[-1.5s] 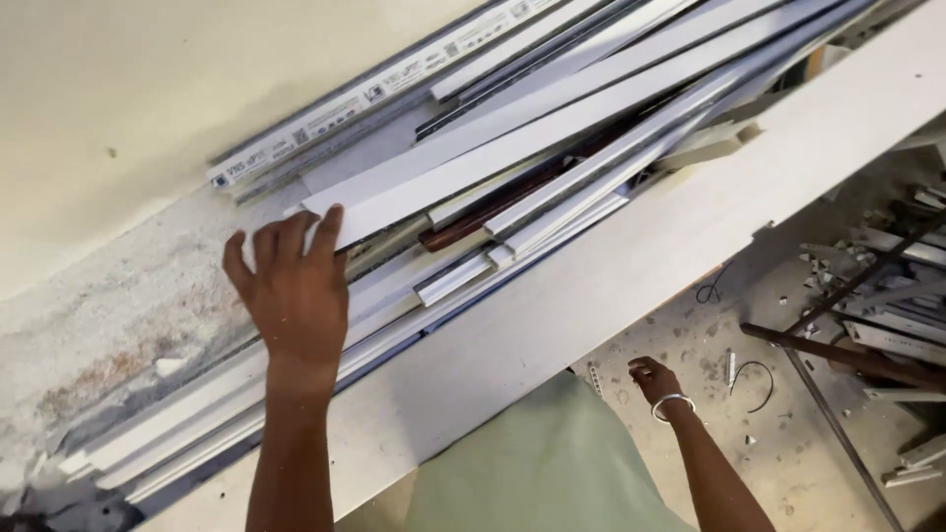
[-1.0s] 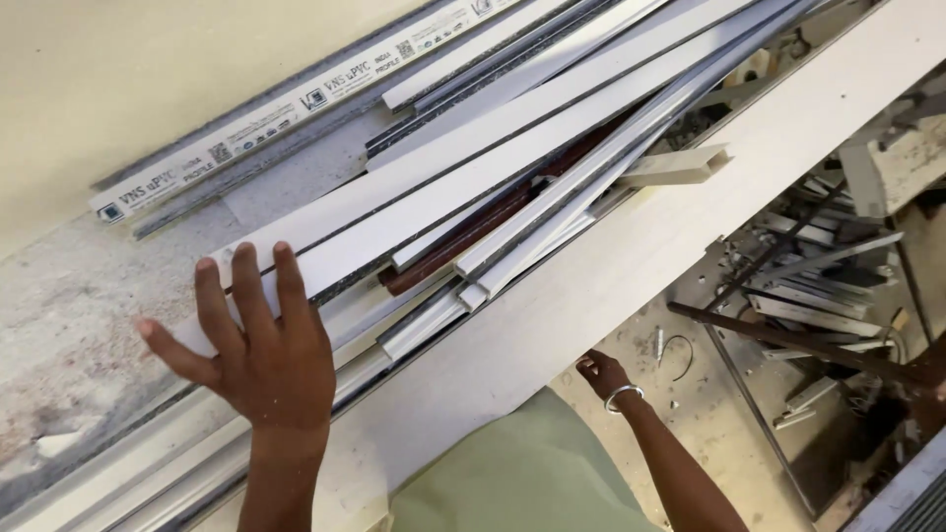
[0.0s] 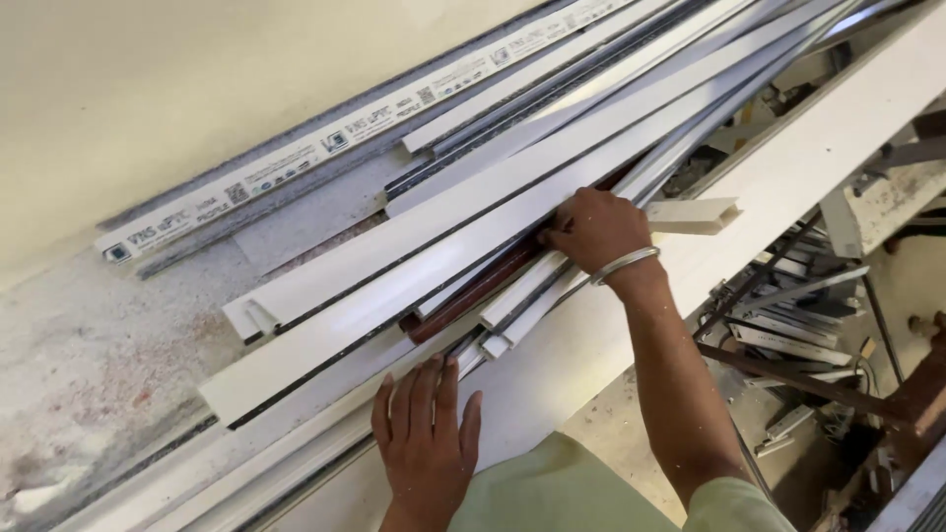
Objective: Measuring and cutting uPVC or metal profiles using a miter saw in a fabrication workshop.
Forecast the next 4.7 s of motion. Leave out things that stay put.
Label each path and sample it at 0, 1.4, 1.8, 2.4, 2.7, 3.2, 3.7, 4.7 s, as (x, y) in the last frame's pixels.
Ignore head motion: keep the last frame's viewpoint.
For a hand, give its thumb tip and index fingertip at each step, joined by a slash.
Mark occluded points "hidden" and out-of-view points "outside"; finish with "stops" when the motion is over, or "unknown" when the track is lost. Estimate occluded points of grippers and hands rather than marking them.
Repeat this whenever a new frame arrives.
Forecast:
long narrow white uPVC strip: (532, 74) (576, 40) (619, 32) (642, 25) (687, 51) (812, 141) (811, 159) (840, 259)
right hand: (543, 238)/(563, 236) (439, 150)/(440, 137) (487, 178)/(496, 146) (556, 161)/(604, 143) (574, 216)/(598, 191) (570, 322)/(598, 310) (774, 148)/(739, 139) (885, 225)/(857, 200)

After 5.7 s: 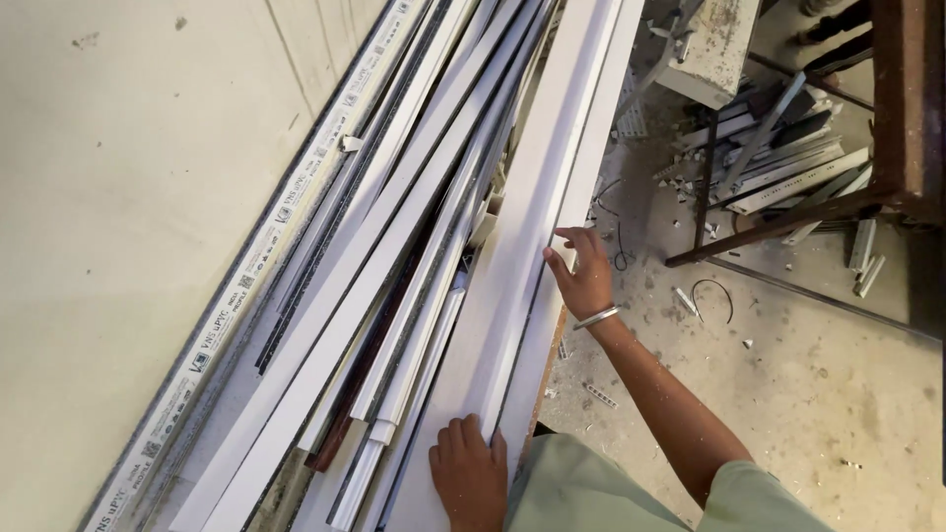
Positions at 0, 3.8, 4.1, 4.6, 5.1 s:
long narrow white uPVC strip: (544, 229) (410, 217) stops
bunch of wide white profiles with black gaskets: (362, 266) (362, 266) (381, 299) (412, 284) (426, 305)
left hand: (500, 436)/(475, 422) outside outside outside/(245, 504) outside/(203, 530)
right hand: (543, 251)/(558, 232) (296, 346)/(267, 344) (299, 353)/(269, 345) (295, 367)/(270, 352) (283, 382)/(250, 359)

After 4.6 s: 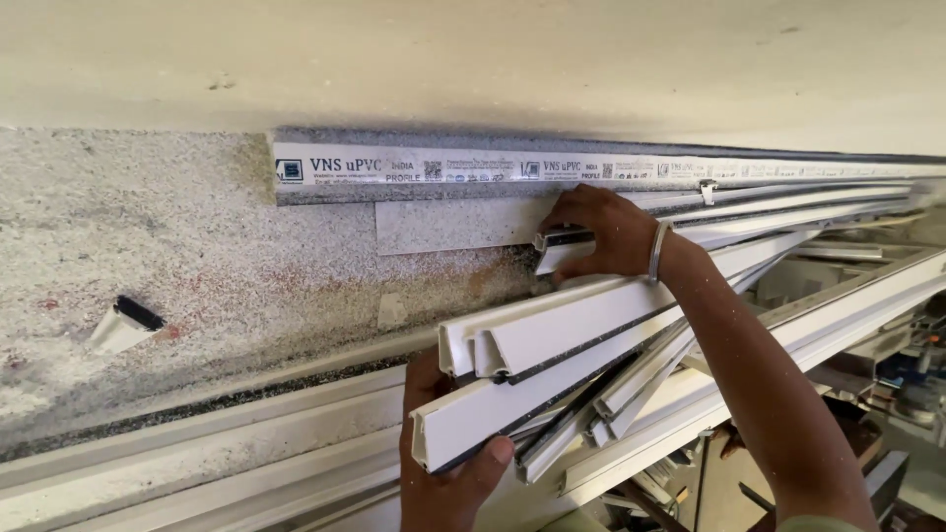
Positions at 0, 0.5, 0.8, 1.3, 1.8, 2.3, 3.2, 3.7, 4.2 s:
bunch of wide white profiles with black gaskets: (621, 318) (612, 344) (624, 334) (619, 328) (633, 301) (693, 303) (620, 298) (657, 306) (655, 307)
narrow white strip with black gasket: (717, 210) (717, 210) (714, 210) (717, 203) (739, 218) (796, 231) (746, 224) (715, 223) (699, 215)
left hand: (506, 437)/(457, 343) (527, 453)/(455, 341) (514, 449)/(459, 350) (504, 441)/(448, 334) (498, 420)/(438, 325) (478, 407)/(428, 321) (508, 390)/(465, 306) (516, 423)/(459, 329) (505, 428)/(441, 337)
right hand: (559, 278)/(544, 233) (562, 287)/(566, 236) (562, 232)/(543, 218) (552, 220)/(536, 221) (542, 232)/(533, 219) (534, 227)/(530, 211) (544, 235)/(543, 213) (540, 237)/(543, 222) (544, 236)/(541, 203)

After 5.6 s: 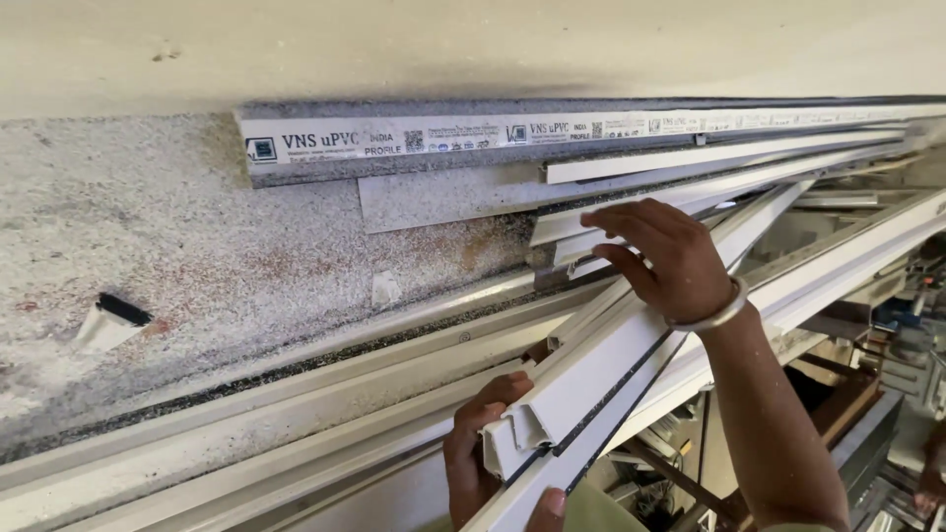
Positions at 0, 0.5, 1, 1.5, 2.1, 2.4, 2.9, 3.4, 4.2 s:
long narrow white uPVC strip: (798, 296) (798, 296) (798, 296) (798, 296) (798, 296) (798, 296) (698, 382) (641, 447) outside
bunch of wide white profiles with black gaskets: (643, 340) (640, 331) (633, 346) (644, 333) (691, 315) (669, 303) (616, 321) stops
white uPVC beading profile: (709, 188) (729, 187) (804, 177) (756, 191) (721, 223) (721, 223) (721, 223) hidden hidden
left hand: (560, 469)/(496, 400) (538, 461)/(472, 389) (544, 459)/(477, 382) (532, 458)/(459, 378) (540, 433)/(445, 342) (483, 407)/(414, 317) outside/(405, 508) outside outside
right hand: (594, 258)/(586, 229) (558, 242)/(555, 216) (654, 232)/(634, 213) (579, 227)/(563, 209) (695, 316)/(702, 286) (683, 373)/(704, 345) (652, 420)/(666, 395) (575, 502)/(583, 497) outside

